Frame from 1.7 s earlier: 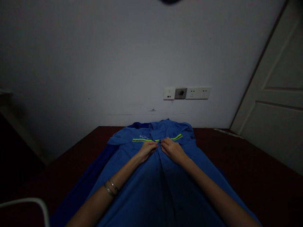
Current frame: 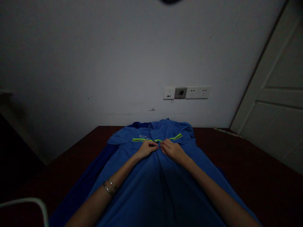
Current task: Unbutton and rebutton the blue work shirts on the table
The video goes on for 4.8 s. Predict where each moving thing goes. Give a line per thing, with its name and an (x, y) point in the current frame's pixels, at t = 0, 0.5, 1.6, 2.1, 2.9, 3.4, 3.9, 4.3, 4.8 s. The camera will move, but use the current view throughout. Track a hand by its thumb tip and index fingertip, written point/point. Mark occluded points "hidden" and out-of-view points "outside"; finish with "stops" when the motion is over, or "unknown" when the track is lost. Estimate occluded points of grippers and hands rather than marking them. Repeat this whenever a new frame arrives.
left hand: (158, 148)/(160, 148) (159, 147)/(159, 147) (158, 145)/(159, 144) (158, 145)/(159, 144) (158, 145)/(159, 144) (158, 148)/(160, 146) (150, 144)/(149, 148) (152, 152)/(154, 147) (151, 152)/(152, 144)
right hand: (162, 149)/(160, 147) (162, 149)/(160, 147) (162, 146)/(162, 148) (160, 144)/(160, 146) (161, 144)/(160, 145) (161, 141)/(161, 147) (167, 144)/(164, 142) (163, 152)/(160, 146) (164, 155)/(161, 147)

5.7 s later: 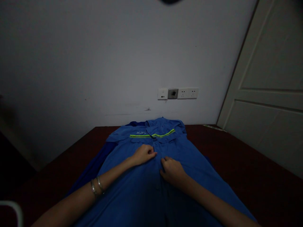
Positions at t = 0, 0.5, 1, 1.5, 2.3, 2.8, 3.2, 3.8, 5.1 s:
left hand: (156, 153)/(153, 156) (154, 164)/(155, 160) (155, 161)/(155, 161) (151, 152)/(153, 153) (156, 148)/(156, 144) (155, 148)/(155, 145) (155, 148)/(155, 146) (154, 149)/(154, 147) (154, 150)/(155, 149)
right hand: (162, 170)/(162, 165) (163, 165)/(163, 165) (165, 157)/(160, 154) (156, 159)/(152, 148) (156, 145)/(157, 144) (157, 146)/(158, 145) (157, 146)/(157, 146) (165, 161)/(162, 162) (166, 149)/(168, 150)

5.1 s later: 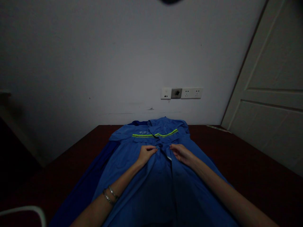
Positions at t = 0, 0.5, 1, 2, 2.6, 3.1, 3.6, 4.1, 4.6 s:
right hand: (170, 149)/(171, 149) (165, 147)/(165, 149) (166, 145)/(164, 146) (163, 147)/(161, 147) (163, 146)/(162, 146) (164, 147)/(162, 146) (165, 146)/(162, 147) (166, 150)/(163, 145) (163, 152)/(161, 147)

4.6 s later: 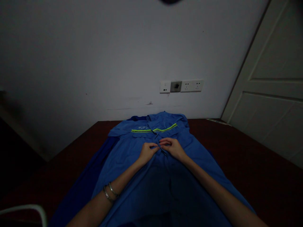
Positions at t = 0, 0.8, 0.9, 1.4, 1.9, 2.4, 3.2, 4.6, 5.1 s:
left hand: (159, 147)/(160, 146) (157, 143)/(157, 141) (159, 144)/(157, 142) (158, 148)/(156, 141) (156, 148)/(154, 143) (157, 148)/(154, 144) (159, 147)/(154, 144) (159, 147)/(156, 140) (158, 144)/(156, 136)
right hand: (161, 147)/(160, 142) (162, 148)/(156, 142) (162, 148)/(156, 141) (162, 147)/(156, 142) (161, 148)/(155, 142) (161, 148)/(157, 142) (160, 147)/(160, 140) (164, 145)/(164, 141) (171, 148)/(166, 148)

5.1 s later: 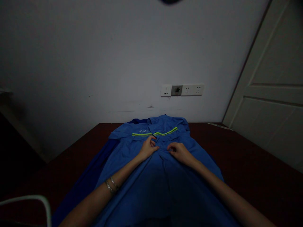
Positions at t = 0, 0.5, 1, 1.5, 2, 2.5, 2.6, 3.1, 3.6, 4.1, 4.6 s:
left hand: (159, 148)/(157, 140) (159, 172)/(159, 173) (159, 178)/(159, 173) (156, 164)/(159, 164) (156, 151)/(159, 149) (157, 154)/(159, 151) (156, 153)/(157, 151) (155, 154)/(158, 152) (157, 157)/(161, 155) (166, 158)/(170, 157) (166, 161)/(168, 161)
right hand: (171, 153)/(166, 152) (173, 153)/(168, 152) (173, 154)/(168, 153) (168, 151)/(164, 149) (161, 154)/(158, 149) (163, 157)/(162, 154) (166, 158)/(165, 157) (165, 171)/(170, 170) (172, 164)/(168, 163) (171, 149)/(167, 148) (169, 153)/(166, 151)

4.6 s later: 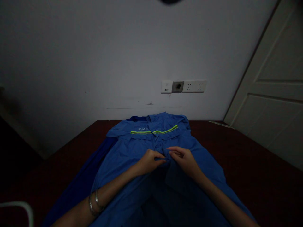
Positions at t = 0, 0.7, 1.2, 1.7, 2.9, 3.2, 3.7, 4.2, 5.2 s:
left hand: (165, 162)/(168, 161) (164, 161)/(165, 162) (164, 160)/(164, 163) (161, 160)/(164, 164) (163, 159)/(164, 159) (164, 159)/(163, 159) (163, 159)/(162, 158) (164, 158)/(162, 159) (158, 196)/(154, 189)
right hand: (169, 152)/(166, 150) (168, 157)/(166, 155) (170, 155)/(165, 156) (167, 160)/(164, 156) (166, 160)/(164, 155) (166, 162)/(164, 155) (167, 164)/(163, 154) (166, 158)/(166, 154) (170, 161)/(168, 159)

